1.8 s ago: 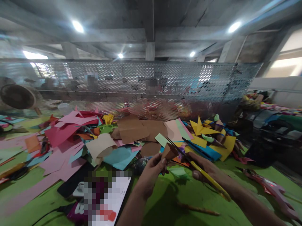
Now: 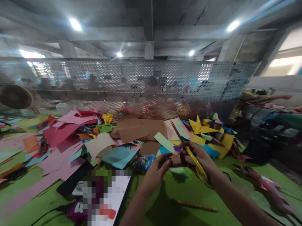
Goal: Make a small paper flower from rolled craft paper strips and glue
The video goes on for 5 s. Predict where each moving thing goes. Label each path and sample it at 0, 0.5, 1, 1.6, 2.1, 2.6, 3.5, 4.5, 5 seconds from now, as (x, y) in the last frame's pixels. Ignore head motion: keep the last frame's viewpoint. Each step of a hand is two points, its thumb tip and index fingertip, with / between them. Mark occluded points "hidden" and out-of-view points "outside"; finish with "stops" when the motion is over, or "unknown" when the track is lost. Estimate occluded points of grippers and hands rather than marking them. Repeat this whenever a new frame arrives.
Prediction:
yellow-handled scissors: (187, 149) (184, 151) (190, 163) (187, 166) (187, 166) (190, 167) (193, 168) (189, 167) (189, 168)
small brown paper cone: (175, 160) (167, 157) (164, 156) (166, 157) stops
left hand: (173, 162)/(174, 156) (170, 162)/(169, 159) (173, 162)/(169, 157) (174, 165)/(172, 159) (174, 166)/(172, 159) (175, 167)/(174, 160) (177, 169)/(175, 162) (175, 166)/(174, 159) (175, 166)/(174, 158)
right hand: (181, 158)/(180, 147) (176, 157)/(176, 149) (185, 170)/(178, 156) (183, 173)/(178, 167) (183, 174)/(180, 168) (185, 176)/(181, 168) (188, 178)/(186, 172) (186, 177)/(178, 166) (185, 177)/(182, 170)

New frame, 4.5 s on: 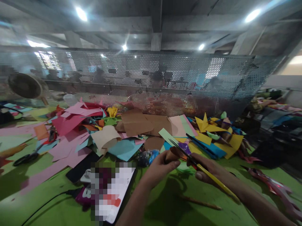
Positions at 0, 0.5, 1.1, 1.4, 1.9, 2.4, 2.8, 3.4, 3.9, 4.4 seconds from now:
yellow-handled scissors: (196, 164) (196, 165) (197, 165) (198, 165) (200, 167) (205, 167) (203, 150) hidden hidden hidden
small brown paper cone: (173, 154) (173, 154) (173, 155) (173, 155) (173, 156) (173, 156) (173, 152) (175, 152) (169, 150) (169, 151)
left hand: (181, 162)/(179, 155) (181, 162)/(180, 154) (181, 163)/(179, 155) (182, 163)/(180, 155) (184, 164)/(180, 159) (183, 166)/(180, 158) (179, 158)/(177, 155) (176, 152)/(177, 152) (172, 155)/(170, 154) (173, 156)/(168, 159)
right hand: (193, 173)/(184, 162) (192, 174)/(187, 167) (193, 175)/(188, 166) (195, 176)/(191, 169) (198, 180)/(194, 171) (198, 176)/(196, 167) (198, 152)/(197, 149) (186, 148)/(181, 144) (171, 152)/(168, 148) (171, 147)/(168, 150)

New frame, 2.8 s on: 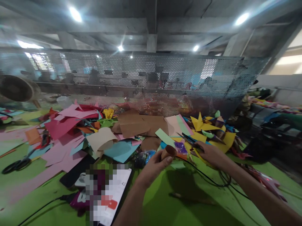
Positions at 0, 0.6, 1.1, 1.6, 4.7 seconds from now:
curled beige paper sheet: (101, 139) (101, 139) (101, 139) (101, 139) (153, 150)
left hand: (174, 157)/(173, 155) (171, 152)/(173, 151) (168, 154)/(166, 154) (169, 156)/(164, 159) (144, 140)/(154, 141)
right hand: (193, 151)/(192, 148) (182, 147)/(177, 143) (167, 151)/(165, 147) (166, 147)/(165, 150) (180, 123)/(173, 124)

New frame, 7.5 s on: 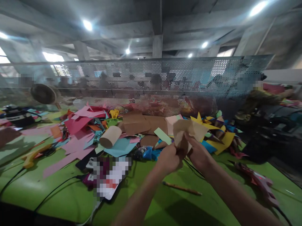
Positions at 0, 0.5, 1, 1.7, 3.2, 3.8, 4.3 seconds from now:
creased beige paper sheet: (186, 134) (192, 151) (201, 150) (155, 156) (172, 197) stops
orange pencil: (183, 188) (183, 188) (183, 188) (179, 188) (201, 179) stops
left hand: (184, 151)/(183, 150) (185, 166)/(189, 169) (142, 138)/(140, 129) (149, 154)/(145, 158) (164, 217)/(170, 215) (159, 208)/(163, 205) (164, 213)/(166, 210)
right hand: (183, 134)/(180, 129) (185, 139)/(185, 141) (194, 148)/(194, 147) (192, 192)/(187, 187) (190, 212)/(189, 215) (186, 202)/(187, 206) (185, 206)/(184, 209)

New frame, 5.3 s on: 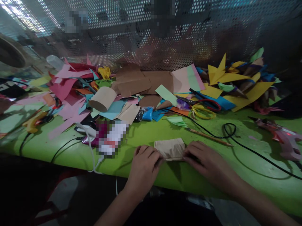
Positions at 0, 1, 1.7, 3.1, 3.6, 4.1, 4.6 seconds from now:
creased beige paper sheet: (170, 150) (171, 149) (171, 149) (172, 153) (182, 145) (204, 113) (209, 89)
left hand: (162, 158)/(162, 161) (157, 154)/(162, 154) (158, 153)/(161, 153) (161, 154)/(164, 155) (166, 147)/(168, 149) (176, 120)/(174, 121) (161, 109)/(162, 106)
right hand: (184, 156)/(185, 159) (184, 151)/(181, 153) (183, 149)/(181, 152) (186, 155)/(177, 155) (188, 149)/(184, 139) (194, 115)/(193, 115) (198, 90)/(199, 90)

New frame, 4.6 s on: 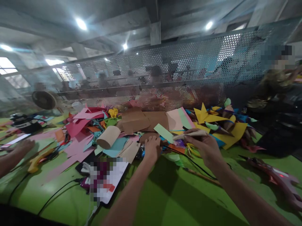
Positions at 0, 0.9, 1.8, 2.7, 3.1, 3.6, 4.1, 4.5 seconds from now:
small brown paper cone: (164, 144) (170, 149) (173, 154) (170, 153) (169, 150) (168, 149) (167, 150) (170, 153)
creased beige paper sheet: (191, 134) (181, 156) (181, 153) hidden hidden hidden hidden hidden
left hand: (160, 146)/(160, 143) (171, 153)/(173, 149) (177, 160)/(177, 153) (179, 158)/(174, 153) (174, 160)/(170, 149) (171, 159)/(169, 149) (174, 159)/(172, 150) (175, 164)/(176, 151)
right hand: (183, 136)/(186, 134) (178, 153)/(172, 151) (179, 149)/(176, 150) (176, 150)/(172, 149) (168, 156)/(166, 151) (170, 156)/(166, 151) (172, 156)/(167, 153) (170, 158)/(166, 153)

